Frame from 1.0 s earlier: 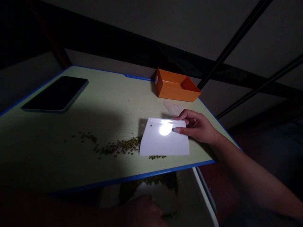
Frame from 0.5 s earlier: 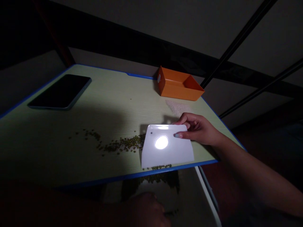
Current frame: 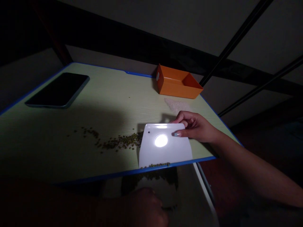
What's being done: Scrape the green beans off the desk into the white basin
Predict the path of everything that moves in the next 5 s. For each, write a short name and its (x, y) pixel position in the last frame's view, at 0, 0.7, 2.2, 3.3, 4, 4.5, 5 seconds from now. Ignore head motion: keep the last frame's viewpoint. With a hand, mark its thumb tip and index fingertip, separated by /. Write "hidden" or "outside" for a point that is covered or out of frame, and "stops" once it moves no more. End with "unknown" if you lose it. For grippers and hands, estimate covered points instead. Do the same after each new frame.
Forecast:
white plastic scraper: (165, 145) (167, 147) (146, 114) (146, 120) (146, 123) (146, 127) (151, 128)
green mung beans: (127, 141) (128, 140) (130, 140) (131, 141) (130, 143) (125, 147) (118, 147)
left hand: (155, 226)/outside outside outside unknown
right hand: (175, 137)/(176, 128) (177, 138)/(178, 129) (151, 104)/(154, 102) (151, 114)/(153, 110) (152, 116)/(152, 110) (152, 118)/(152, 112) (159, 119)/(162, 112)

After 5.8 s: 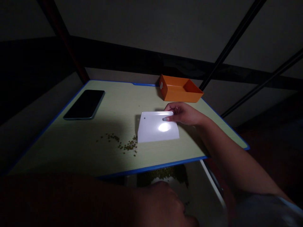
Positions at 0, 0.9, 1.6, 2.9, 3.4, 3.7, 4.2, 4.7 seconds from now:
white plastic scraper: (158, 127) (157, 121) (157, 126) (159, 130) (162, 142) (162, 138) (161, 130) (161, 134)
green mung beans: (130, 145) (142, 139) (141, 144) (138, 149) (132, 146) (133, 147) stops
right hand: (164, 122)/(167, 116) (164, 117)/(168, 112) (165, 122)/(167, 117) (167, 125)/(169, 118) (170, 136)/(174, 127) (168, 132)/(172, 124) (169, 125)/(172, 119) (169, 128)/(172, 122)

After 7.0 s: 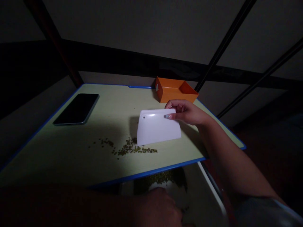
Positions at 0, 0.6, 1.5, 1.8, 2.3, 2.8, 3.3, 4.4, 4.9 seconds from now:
white plastic scraper: (158, 127) (167, 129) (166, 126) (166, 125) (163, 128) (164, 129) (168, 128) (175, 132) (167, 126)
right hand: (166, 118)/(168, 114) (167, 114)/(168, 114) (167, 112)/(169, 113) (167, 111)/(169, 111) (166, 117)/(168, 114) (168, 116)/(167, 114) (170, 115)/(170, 113) (178, 124)/(183, 120) (172, 120)/(178, 116)

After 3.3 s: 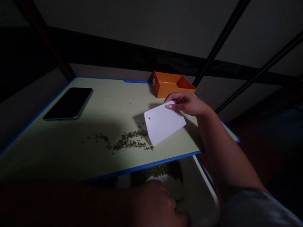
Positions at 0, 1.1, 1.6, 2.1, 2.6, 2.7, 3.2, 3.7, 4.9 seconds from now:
white plastic scraper: (164, 123) (171, 127) (163, 122) (167, 123) (163, 122) (163, 124) (164, 128) (165, 131) (163, 129)
right hand: (166, 109)/(166, 108) (174, 119)/(179, 115) (168, 115)/(174, 111) (171, 115)/(175, 112) (167, 114)/(172, 111) (167, 115)/(171, 111) (167, 118)/(169, 115) stops

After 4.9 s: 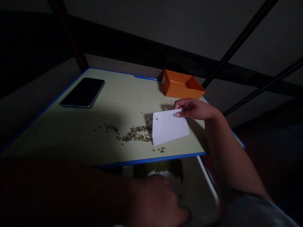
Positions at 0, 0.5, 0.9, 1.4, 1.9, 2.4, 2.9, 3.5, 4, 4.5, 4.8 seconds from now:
white plastic scraper: (170, 127) (171, 121) (168, 121) (170, 124) (168, 126) (170, 125) (168, 126) (168, 120) (170, 120) (166, 120) (164, 121)
left hand: (168, 223)/(172, 220) (172, 225)/(173, 220) (172, 225)/(174, 219) outside/(174, 221) outside/(174, 221) outside/(173, 221) (169, 223)/(172, 218) (170, 222)/(174, 217) (169, 224)/(174, 221) stops
right hand: (175, 118)/(178, 115) (175, 114)/(179, 112) (173, 114)/(177, 112) (174, 116)/(177, 113) (173, 118)/(176, 115) (175, 118)/(181, 114) (173, 119)/(180, 115) (174, 112)/(179, 111) (174, 114)/(180, 112) (171, 113)/(177, 112) (168, 113)/(173, 112)

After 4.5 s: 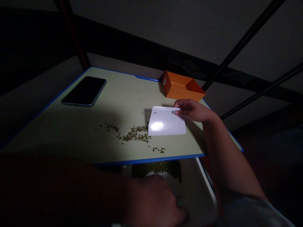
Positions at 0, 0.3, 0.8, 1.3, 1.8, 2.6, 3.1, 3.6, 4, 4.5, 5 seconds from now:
white plastic scraper: (167, 121) (164, 121) (165, 125) (170, 129) (166, 133) (167, 141) (168, 141) (168, 143) (169, 126) (169, 131) (169, 120)
left hand: (168, 224)/(172, 221) (169, 225)/(172, 221) (166, 225)/(170, 221) (169, 224)/(170, 219) outside/(172, 217) outside/(176, 218) outside/(170, 216) outside/(170, 217) outside/(170, 218) outside/(169, 221) outside/(168, 220)
right hand: (172, 114)/(177, 113) (168, 114)/(173, 113) (170, 116)/(173, 115) (175, 120)/(177, 117) (173, 126)/(177, 122) (173, 134)/(176, 128) (175, 134)/(177, 128) (175, 135)/(178, 128) (178, 120)/(182, 117) (176, 125)/(182, 121) (178, 115)/(183, 113)

